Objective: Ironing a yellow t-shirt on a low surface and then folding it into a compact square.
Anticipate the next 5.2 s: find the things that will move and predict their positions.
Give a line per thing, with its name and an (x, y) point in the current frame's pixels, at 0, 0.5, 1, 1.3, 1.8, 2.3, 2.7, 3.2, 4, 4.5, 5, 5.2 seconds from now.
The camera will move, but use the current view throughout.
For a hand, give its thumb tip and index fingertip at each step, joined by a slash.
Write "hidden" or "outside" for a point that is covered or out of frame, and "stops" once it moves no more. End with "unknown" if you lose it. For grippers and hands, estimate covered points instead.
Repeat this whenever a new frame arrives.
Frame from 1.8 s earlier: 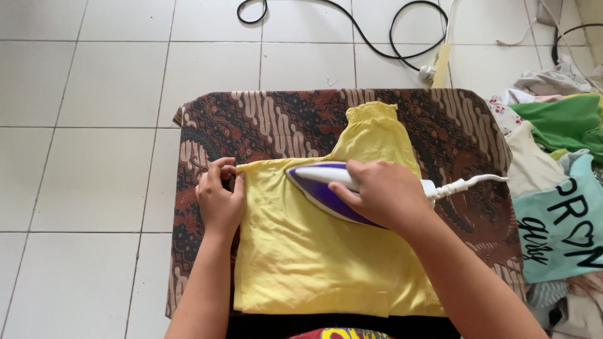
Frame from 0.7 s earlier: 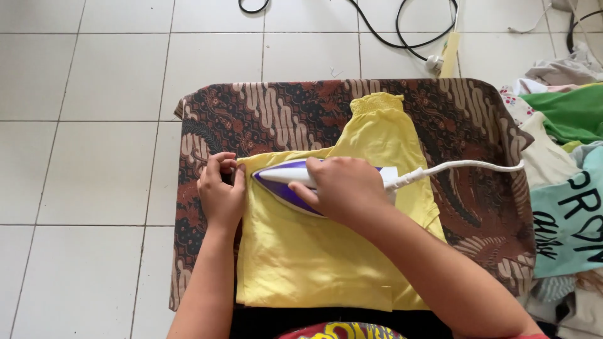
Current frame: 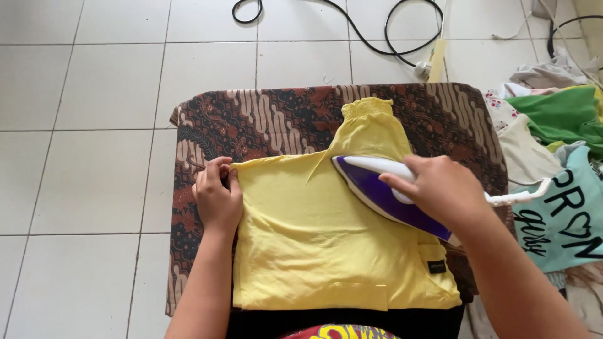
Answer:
yellow t-shirt: (334, 226) (334, 226) (334, 226) (340, 214) (341, 217) (344, 182) (341, 187) (344, 189) (335, 217) (337, 218) (338, 244) (338, 244)
purple and white iron: (396, 194) (531, 89) (518, 118) (522, 124) stops
left hand: (234, 172)/(231, 162) (234, 171)/(231, 163) (243, 178)/(228, 162) (248, 192)/(231, 189) (232, 202)/(231, 199) (251, 170)/(228, 153) (266, 225)/(245, 226) (255, 233)/(250, 239) (238, 202)/(225, 180) (252, 171)/(249, 168) (241, 231)/(242, 214) (240, 230)/(240, 217)
right hand: (386, 176)/(408, 180) (534, 115)/(542, 114) (496, 165)/(534, 150) (437, 189)/(439, 185) (436, 174)/(430, 166) (433, 156)/(439, 141) (424, 235)/(443, 231) (437, 246)/(431, 231) (427, 160)/(428, 154) (405, 158)/(409, 149) (405, 208)/(418, 192) (417, 205)/(421, 195)

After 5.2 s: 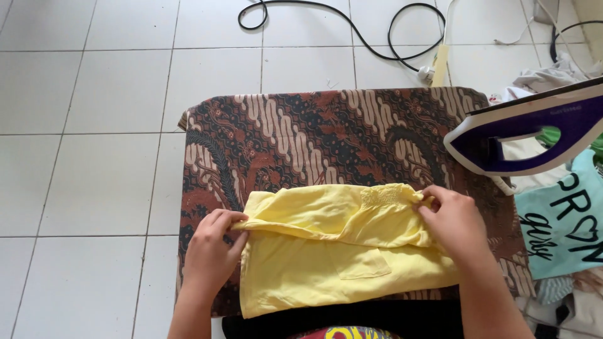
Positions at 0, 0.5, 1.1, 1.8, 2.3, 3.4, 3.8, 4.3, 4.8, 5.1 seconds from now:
yellow t-shirt: (341, 247) (340, 243) (337, 201) (335, 199) (334, 200) (336, 206) stops
purple and white iron: (528, 130) (528, 130) (528, 130) (528, 130) (528, 130) (528, 130) (528, 130) (528, 130) (504, 112) (418, 206)
left hand: (243, 234)/(243, 220) (242, 210)/(242, 204) (251, 124)/(245, 113) (251, 247)/(231, 244) (242, 256)/(230, 247) (236, 216)/(220, 205) (259, 130)/(251, 122) (233, 210)/(223, 202) (251, 231)/(236, 214) (249, 228)/(237, 208)
right hand: (420, 208)/(424, 197) (410, 202)/(408, 193) (420, 91)/(424, 80) (421, 243)/(437, 242) (441, 260)/(452, 249) (444, 191)/(452, 194) (428, 176)/(435, 176) (509, 167)/(541, 176) (510, 138)/(521, 132) (432, 201)/(431, 184)

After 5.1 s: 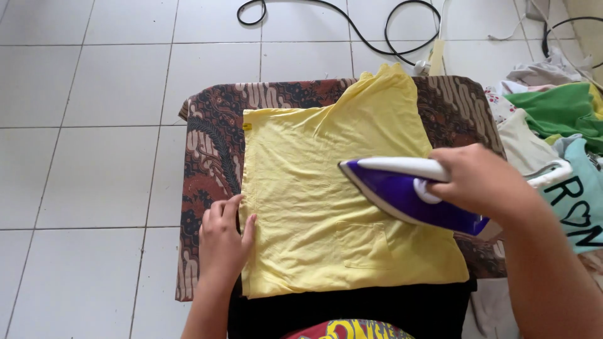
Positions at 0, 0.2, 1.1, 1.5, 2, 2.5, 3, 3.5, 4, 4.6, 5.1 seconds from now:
yellow t-shirt: (344, 194) (344, 194) (344, 194) (344, 194) (344, 194) (344, 194) (344, 194) (344, 194) (344, 194) (358, 193) (341, 169)
purple and white iron: (419, 191) (400, 198) (362, 198) (351, 174) (331, 175) (399, 178) (470, 135) (516, 115) (521, 117) stops
left hand: (252, 217)/(241, 197) (272, 192)/(267, 170) (261, 192)/(260, 166) (260, 193)/(258, 165) (256, 193)/(257, 164) (254, 195)/(256, 166) (258, 199)/(252, 168) (258, 197)/(253, 166) (264, 197)/(253, 167) (260, 175)/(263, 153) (257, 169)/(239, 140)
right hand: (432, 190)/(431, 174) (404, 194)/(413, 186) (367, 201)/(361, 191) (351, 174)/(351, 167) (328, 172)/(329, 171) (405, 173)/(407, 172) (486, 136)/(492, 124) (527, 133)/(538, 124) (476, 199)/(478, 190) (442, 153)/(438, 155) (435, 165)/(442, 144)

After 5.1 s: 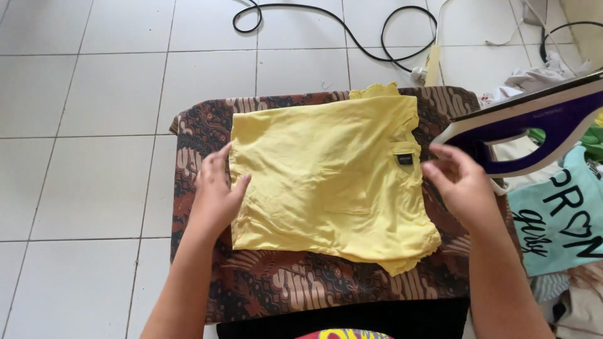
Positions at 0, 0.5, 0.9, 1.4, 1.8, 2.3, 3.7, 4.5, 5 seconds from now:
yellow t-shirt: (332, 177) (330, 175) (334, 168) (337, 168) (334, 165) (333, 189) (335, 187) (343, 184) (337, 187)
left hand: (247, 177)/(228, 147) (243, 227)/(235, 232) (236, 211)/(241, 211) (230, 233)/(221, 219) (267, 235)/(250, 211) (238, 273)/(237, 241) (382, 263)/(380, 258) (271, 266)/(267, 261) (270, 280)/(263, 278)
right hand: (429, 171)/(436, 148) (423, 240)/(431, 230) (441, 209)/(434, 198) (451, 229)/(454, 207) (448, 233)/(463, 216) (451, 272)/(457, 253) (457, 242)/(460, 249) (491, 219)/(483, 225) (459, 232)/(469, 235)

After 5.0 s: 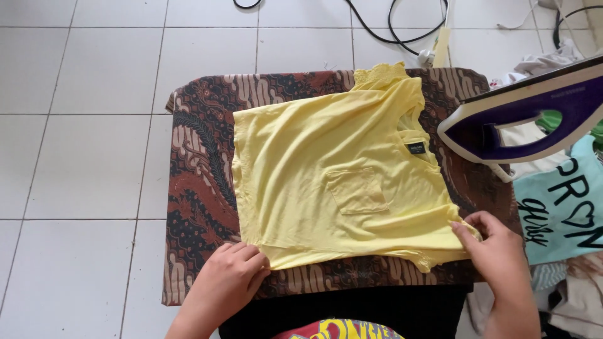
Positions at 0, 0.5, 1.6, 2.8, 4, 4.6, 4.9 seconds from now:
purple and white iron: (524, 113) (532, 110) (417, 199) (365, 203) (339, 202) (410, 223) (388, 219)
left hand: (267, 269)/(260, 267) (388, 254)/(399, 230) (256, 225)/(246, 198) (259, 228)/(245, 195) (256, 227)/(243, 195) (266, 257)/(244, 232) (249, 271)/(243, 244)
right hand: (459, 225)/(468, 228) (533, 135)/(538, 128) (419, 207)/(419, 187) (353, 209)/(365, 193) (331, 209)/(338, 197) (411, 239)/(419, 222) (378, 234)/(393, 217)

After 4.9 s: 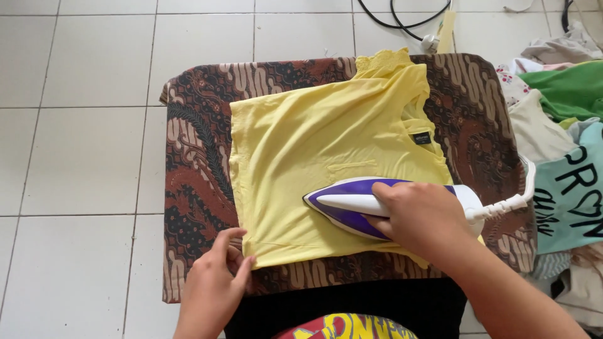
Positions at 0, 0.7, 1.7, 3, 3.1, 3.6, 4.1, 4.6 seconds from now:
yellow t-shirt: (334, 168) (335, 166) (329, 166) (309, 157) (311, 152) (317, 145) (312, 153) (311, 160)
purple and white iron: (388, 207) (372, 211) (539, 80) (534, 92) stops
left hand: (249, 262)/(243, 236) (249, 244)/(240, 250) (190, 214)/(188, 206) (302, 221)/(301, 217) (297, 211)/(295, 209) (285, 198)/(289, 186) (341, 229)/(342, 215) (366, 252)/(360, 242)
right hand: (379, 224)/(393, 206) (355, 226)/(371, 213) (542, 97)/(547, 101) (383, 206)/(380, 190) (377, 186)/(377, 174) (392, 151)/(389, 147) (389, 214)/(400, 181) (405, 227)/(409, 210)

